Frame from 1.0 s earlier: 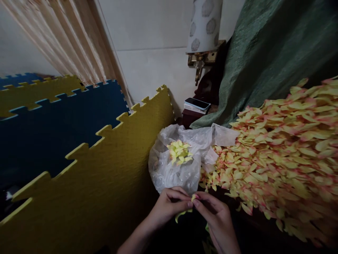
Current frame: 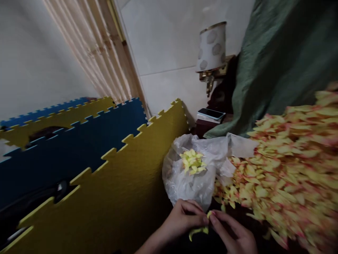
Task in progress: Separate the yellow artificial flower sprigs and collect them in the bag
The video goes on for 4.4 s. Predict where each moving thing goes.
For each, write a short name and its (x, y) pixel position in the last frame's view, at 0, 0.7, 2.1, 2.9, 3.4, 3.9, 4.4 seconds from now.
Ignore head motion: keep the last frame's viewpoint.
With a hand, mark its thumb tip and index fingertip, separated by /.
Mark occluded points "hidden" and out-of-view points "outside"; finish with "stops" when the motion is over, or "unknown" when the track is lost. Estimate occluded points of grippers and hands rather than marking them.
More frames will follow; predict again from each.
stack of yellow artificial flower sprigs: (206, 222) (208, 224) (196, 212) (200, 215) (202, 211) stops
left hand: (213, 223)/(210, 220) (208, 212)/(209, 220) (198, 199)/(199, 213) (208, 225)/(203, 209) (205, 223)/(206, 207) (202, 214)/(203, 205) (203, 214)/(204, 207)

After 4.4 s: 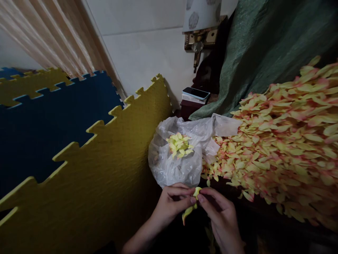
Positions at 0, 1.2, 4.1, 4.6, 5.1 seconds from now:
stack of yellow artificial flower sprigs: (195, 198) (197, 193) (205, 184) (184, 176) (182, 177)
left hand: (197, 201)/(197, 192) (197, 196)/(200, 198) (193, 193)/(196, 195) (179, 177)/(181, 182) (181, 183)/(185, 179)
right hand: (198, 196)/(197, 194) (197, 195)/(197, 191) (217, 183)/(210, 176) (192, 177)/(193, 170) (187, 184)/(184, 179)

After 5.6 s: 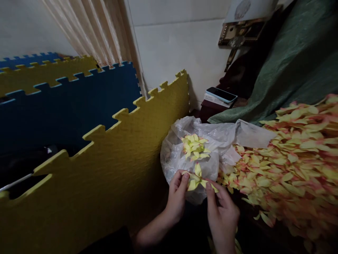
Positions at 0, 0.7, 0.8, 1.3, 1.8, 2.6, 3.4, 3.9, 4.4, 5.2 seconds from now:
stack of yellow artificial flower sprigs: (198, 181) (215, 178) (219, 178) (234, 181) (229, 199) (223, 202) (220, 191) (213, 191) (207, 174) (177, 157)
yellow artificial flower sprig: hidden (196, 174) (199, 173) (194, 131) (203, 146) hidden hidden hidden hidden hidden
yellow artificial flower sprig: hidden hidden hidden hidden hidden hidden hidden hidden (233, 181) (215, 139)
left hand: (188, 173)/(192, 179) (184, 168)/(186, 172) (186, 167)/(189, 172) (190, 141)/(192, 139) (230, 194)/(230, 189) (224, 199)/(223, 190) (222, 194)/(222, 187) (211, 183)/(214, 189) (190, 165)/(192, 168) (170, 151)/(171, 150)
right hand: (208, 185)/(205, 182) (230, 180)/(230, 179) (234, 178)/(234, 178) (248, 180)/(254, 178) (230, 189)/(232, 180) (224, 192)/(225, 193) (226, 194)/(223, 195) (220, 187)/(216, 187) (237, 187)/(233, 184) (222, 146)/(221, 143)

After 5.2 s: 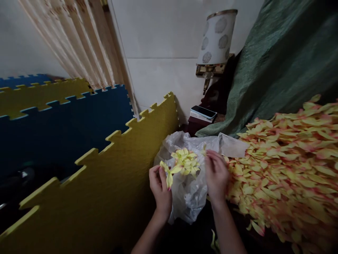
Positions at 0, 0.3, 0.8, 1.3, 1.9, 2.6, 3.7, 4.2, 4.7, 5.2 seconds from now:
stack of yellow artificial flower sprigs: (168, 174) (181, 181) (194, 198) (197, 203) (198, 204) (200, 206) (201, 204) (195, 197) (197, 195) (189, 185)
yellow artificial flower sprig: (200, 154) (187, 157) hidden hidden hidden hidden hidden hidden hidden hidden
left hand: (161, 168)/(163, 167) (180, 175)/(181, 174) (194, 193)/(195, 188) (196, 196)/(197, 194) (197, 197)/(198, 196) (199, 199)/(199, 197) (201, 196)/(200, 194) (194, 191)/(196, 192) (194, 194)/(198, 193) (178, 178)/(177, 180)
right hand: (206, 159)/(206, 157) (189, 177)/(189, 174) (195, 192)/(197, 190) (197, 195)/(199, 193) (197, 197)/(200, 194) (200, 198)/(202, 197) (204, 196)/(203, 199) (198, 194)/(200, 194) (198, 192)/(196, 193) (211, 191)/(212, 191)

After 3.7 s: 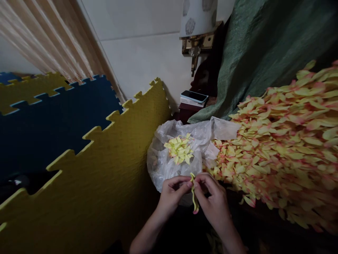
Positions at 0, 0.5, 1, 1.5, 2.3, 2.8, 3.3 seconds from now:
stack of yellow artificial flower sprigs: (193, 190) (188, 185) (189, 182) (181, 173) (166, 162) (178, 181) (181, 182)
yellow artificial flower sprig: hidden hidden hidden (198, 175) (184, 145) (178, 146) hidden
left hand: (193, 183)/(193, 181) (186, 179)/(189, 180) (187, 182)/(190, 181) (170, 168)/(170, 170) (161, 161)/(162, 162) (179, 174)/(179, 171) (182, 177)/(182, 173)
right hand: (196, 182)/(195, 186) (190, 181)/(192, 181) (190, 179)/(189, 180) (203, 176)/(204, 176) (188, 154)/(188, 149) (178, 174)/(180, 172) (180, 177)/(183, 174)

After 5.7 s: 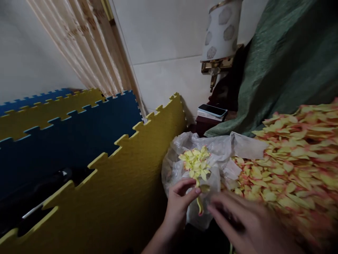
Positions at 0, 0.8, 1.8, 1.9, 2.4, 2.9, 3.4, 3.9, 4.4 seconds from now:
stack of yellow artificial flower sprigs: (200, 193) (211, 210) (210, 211) (210, 211) (210, 208) (207, 194) (208, 206) (173, 179) (189, 185)
yellow artificial flower sprig: hidden hidden hidden hidden hidden hidden hidden (239, 199) (197, 159)
left hand: (201, 190)/(195, 182) (215, 206)/(212, 203) (212, 204)/(209, 202) (211, 203)/(209, 202) (209, 200)/(210, 201) (206, 195)/(208, 199) (203, 191)/(203, 196) (170, 172)/(171, 177) (188, 179)/(186, 175)
right hand: (210, 204)/(214, 205) (214, 202)/(214, 200) (211, 203)/(211, 201) (210, 203)/(211, 200) (211, 203)/(210, 201) (210, 200)/(207, 201) (215, 201)/(212, 203) (243, 201)/(242, 201) (203, 175)/(200, 173)

